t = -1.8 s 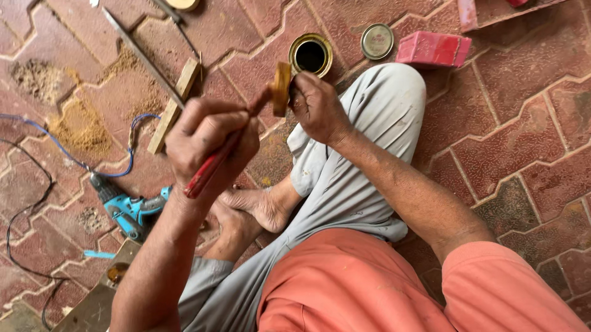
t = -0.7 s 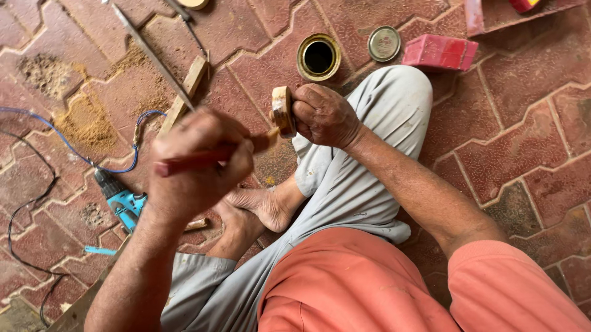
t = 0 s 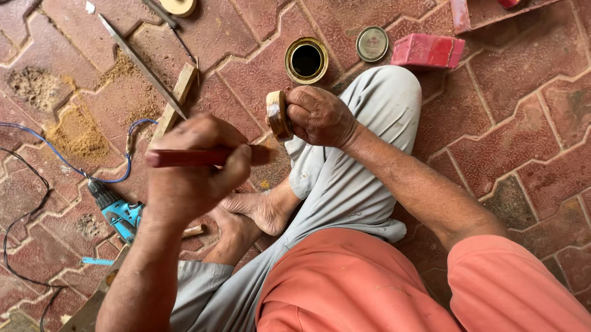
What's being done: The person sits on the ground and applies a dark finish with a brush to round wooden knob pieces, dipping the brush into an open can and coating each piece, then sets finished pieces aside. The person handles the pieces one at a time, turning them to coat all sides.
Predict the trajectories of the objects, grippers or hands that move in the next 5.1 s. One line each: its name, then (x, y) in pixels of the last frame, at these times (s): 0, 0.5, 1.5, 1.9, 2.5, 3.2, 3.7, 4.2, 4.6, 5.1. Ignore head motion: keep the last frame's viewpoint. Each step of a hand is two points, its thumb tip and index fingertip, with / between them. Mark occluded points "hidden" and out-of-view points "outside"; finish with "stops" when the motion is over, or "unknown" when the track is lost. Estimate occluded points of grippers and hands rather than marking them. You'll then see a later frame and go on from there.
red-handled paintbrush: (212, 158) (203, 136) (292, 62) (282, 62) (255, 60) (248, 73) (268, 63) (275, 128) (289, 133) (278, 130)
round wooden knob disc with center bolt: (278, 115) (275, 120) (341, 46) (338, 49) (336, 50) (325, 59) (319, 67) (315, 71) (314, 71) (306, 68)
left hand: (243, 142)/(232, 145) (237, 122)/(220, 131) (305, 61)/(298, 57) (292, 59)/(286, 58) (266, 54)/(259, 53) (257, 66)/(249, 65) (289, 52)/(282, 51) (286, 118)/(279, 119) (295, 130)/(295, 129) (280, 137)/(279, 138)
right hand: (287, 122)/(288, 111) (287, 126)/(286, 115) (347, 56)/(348, 50) (344, 58)/(347, 51) (344, 58)/(346, 53) (335, 66)/(333, 57) (328, 73)/(333, 69) (326, 76)/(332, 74) (326, 73)/(330, 72) (315, 74)/(314, 73)

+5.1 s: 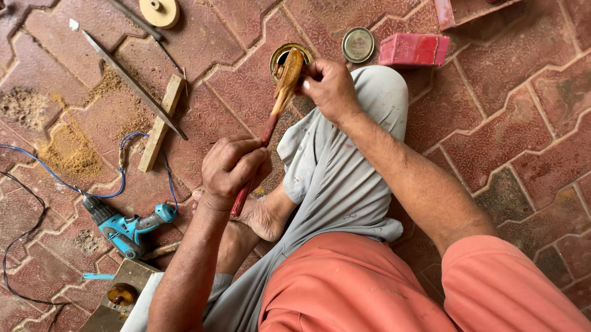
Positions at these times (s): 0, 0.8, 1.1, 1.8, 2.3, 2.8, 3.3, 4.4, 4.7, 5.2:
red-handled paintbrush: (264, 138) (230, 160) (230, 160) (196, 173) (222, 179) (215, 192) (187, 152) (170, 149) (154, 160) (159, 145)
round wooden knob disc with center bolt: (292, 72) (277, 76) (277, 86) (267, 104) (269, 105) (272, 103) (263, 121) (268, 130) (273, 133) (272, 157)
left hand: (267, 145)/(265, 147) (234, 160)/(227, 163) (232, 161)/(224, 164) (218, 155)/(204, 160) (236, 169)/(228, 169) (237, 179)/(229, 178) (210, 142)/(195, 147) (199, 134)/(184, 147) (180, 148)/(173, 156) (173, 132)/(167, 134)
right hand: (301, 78)/(300, 77) (280, 82)/(283, 81) (282, 91)/(287, 89) (273, 110)/(278, 100) (274, 110)/(282, 103) (274, 105)/(287, 102) (272, 135)/(274, 121) (281, 138)/(279, 127) (284, 143)/(280, 128) (284, 161)/(286, 154)

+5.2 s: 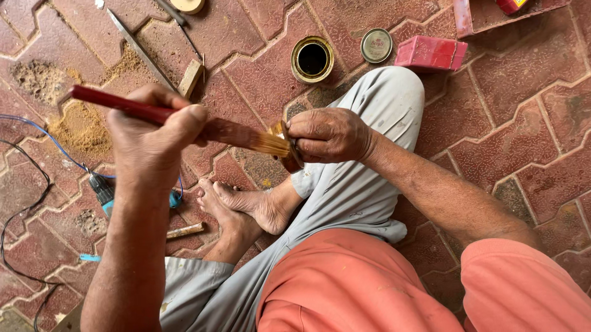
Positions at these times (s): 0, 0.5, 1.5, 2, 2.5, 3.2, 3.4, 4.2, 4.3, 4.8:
red-handled paintbrush: (183, 121) (155, 103) (215, 138) (214, 138) (230, 173) (201, 177) (229, 187) (214, 166) (195, 167) (143, 153)
round wooden knob disc with center bolt: (287, 146) (279, 158) (302, 78) (304, 92) (300, 103) (301, 103) (297, 99) (299, 102) (302, 103) (296, 107)
left hand: (198, 108)/(191, 111) (172, 84)/(167, 96) (224, 138)/(213, 132) (223, 127)/(214, 121) (256, 161)/(242, 152) (230, 151)/(221, 147) (253, 174)/(240, 172) (241, 154)/(232, 150) (221, 147)/(209, 144) (183, 134)/(178, 131)
right hand: (299, 151)/(302, 143) (294, 161)/(296, 156) (316, 85)/(296, 75) (316, 98)/(306, 83) (311, 107)/(300, 96) (312, 102)/(300, 92) (307, 104)/(298, 93) (308, 106)/(300, 92) (311, 104)/(301, 90) (304, 106)/(297, 83)

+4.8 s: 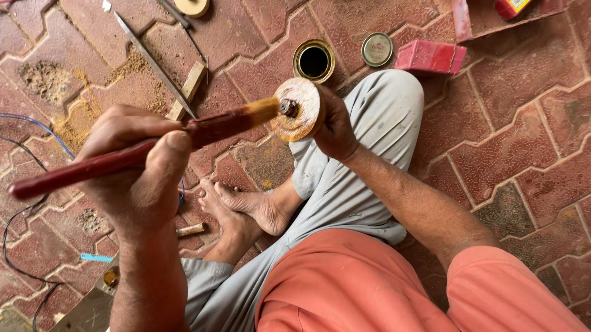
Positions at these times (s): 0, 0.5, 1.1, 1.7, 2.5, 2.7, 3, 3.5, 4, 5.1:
red-handled paintbrush: (148, 151) (199, 160) (189, 146) (180, 144) (187, 151) (186, 119) (172, 116) (214, 161) (172, 140) (213, 156)
round wooden knob disc with center bolt: (297, 110) (289, 111) (290, 119) (290, 121) (280, 133) (281, 136) (281, 132) (290, 105) (288, 108) (283, 116)
left hand: (187, 133)/(181, 131) (224, 144)/(211, 137) (218, 138)/(206, 136) (204, 135)/(200, 132) (215, 142)/(210, 142) (197, 110)/(192, 108) (182, 108)/(177, 107) (231, 153)/(225, 148) (207, 136)/(203, 136) (238, 143)/(227, 144)
right hand: (305, 108)/(298, 85) (297, 112)/(290, 90) (302, 114)/(291, 102) (299, 118)/(289, 109) (283, 140)/(281, 111) (284, 139)/(278, 118) (289, 130)/(282, 106) (297, 106)/(293, 83) (288, 111)/(287, 92) (290, 123)/(300, 115)

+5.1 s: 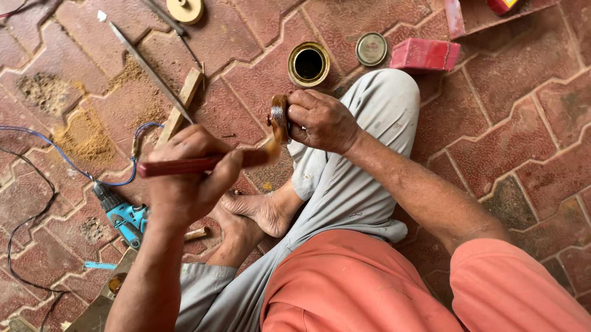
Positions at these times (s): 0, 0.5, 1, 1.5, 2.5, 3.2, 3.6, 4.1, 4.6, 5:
red-handled paintbrush: (211, 162) (171, 142) (169, 128) (195, 162) (188, 117) (212, 112) (273, 82) (291, 71) (267, 73) (267, 75)
round wooden knob disc with center bolt: (280, 119) (276, 130) (276, 141) (274, 135) (270, 106) (330, 51) (335, 59) (341, 56) (336, 58) (330, 63)
left hand: (235, 148)/(224, 150) (207, 127)/(198, 135) (195, 114)/(188, 123) (231, 145)/(216, 150) (197, 137)/(191, 114) (223, 116)/(214, 96) (285, 74)/(282, 61) (304, 64)/(295, 64) (275, 62)/(271, 69) (277, 68)/(268, 72)
right hand: (286, 125)/(296, 117) (284, 139)/(285, 126) (287, 150)/(285, 137) (287, 146)/(286, 133) (283, 111)/(283, 104) (344, 50)/(350, 56) (346, 58)/(349, 61) (353, 57)/(355, 58) (349, 58)/(351, 61) (338, 64)/(342, 65)

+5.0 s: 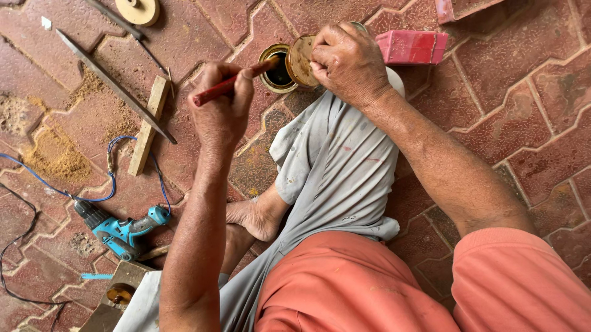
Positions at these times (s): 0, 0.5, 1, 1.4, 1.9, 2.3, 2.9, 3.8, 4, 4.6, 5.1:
red-handled paintbrush: (236, 81) (234, 105) (259, 123) (262, 116) (265, 100) (267, 89) (263, 101) (253, 85) (243, 90) (264, 115) (265, 86)
round wooden knob disc with center bolt: (306, 61) (294, 69) (294, 71) (294, 72) (292, 73) (291, 73) (289, 75) stops
left hand: (246, 72)/(238, 77) (236, 105)/(237, 94) (259, 127)/(259, 119) (261, 118)/(261, 113) (266, 104)/(263, 96) (266, 96)/(264, 83) (264, 102)/(265, 90) (253, 83)/(257, 76) (245, 89)/(247, 76) (268, 120)/(263, 118) (265, 92)/(266, 83)
right hand: (314, 61)/(319, 62) (299, 72)/(304, 70) (299, 68)/(305, 70) (302, 68)/(310, 70) (300, 72)/(306, 75) (300, 74)/(305, 75) (296, 77)/(304, 78) (297, 75)/(304, 77) (294, 74)/(303, 76) (297, 74)/(301, 74) (294, 80)/(301, 83)

